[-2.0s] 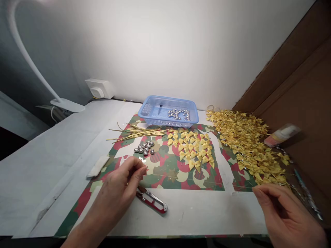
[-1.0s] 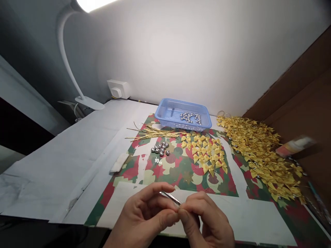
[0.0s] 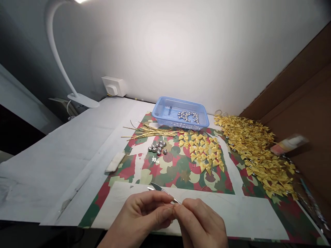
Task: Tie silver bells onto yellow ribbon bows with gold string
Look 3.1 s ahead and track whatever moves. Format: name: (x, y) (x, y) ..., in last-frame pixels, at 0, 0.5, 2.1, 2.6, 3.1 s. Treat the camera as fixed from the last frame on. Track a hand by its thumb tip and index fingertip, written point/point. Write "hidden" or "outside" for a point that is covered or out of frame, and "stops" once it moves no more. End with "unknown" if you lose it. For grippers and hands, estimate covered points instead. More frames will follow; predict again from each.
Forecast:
thin gold string: (173, 207) (171, 209) (169, 170) (163, 207) (164, 209)
right hand: (178, 210)/(173, 211) (178, 209)/(173, 214) outside/(319, 210) unknown

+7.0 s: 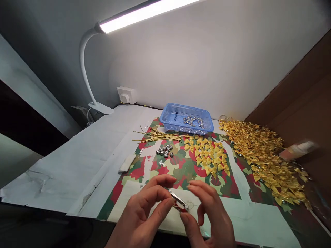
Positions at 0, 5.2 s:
left hand: (175, 196)/(177, 214) (183, 202)/(180, 201)

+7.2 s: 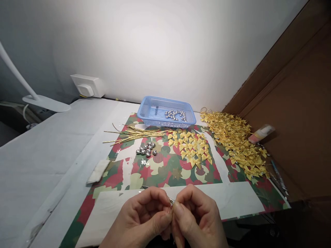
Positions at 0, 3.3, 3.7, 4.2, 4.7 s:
thin gold string: (172, 207) (165, 208) (161, 206) (175, 190) (196, 180)
left hand: (174, 209)/(170, 210) (167, 206)/(164, 219) (166, 189)/(161, 211) (155, 193)/(165, 199) (141, 199)/(143, 225)
right hand: (174, 199)/(172, 217) (158, 209)/(163, 224) (174, 206)/(160, 213) (198, 173)/(193, 176) (247, 151)/(244, 151)

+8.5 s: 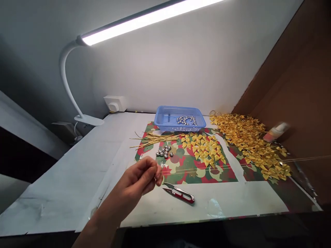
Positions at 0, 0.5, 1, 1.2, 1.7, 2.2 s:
thin gold string: (243, 165) (248, 171) (225, 191) (181, 193) (184, 195) (192, 198)
left hand: (157, 164)/(154, 176) (164, 182)/(159, 196) (174, 192)/(170, 212) (179, 195)/(175, 216) (180, 181)/(180, 201) (194, 205)/(192, 207)

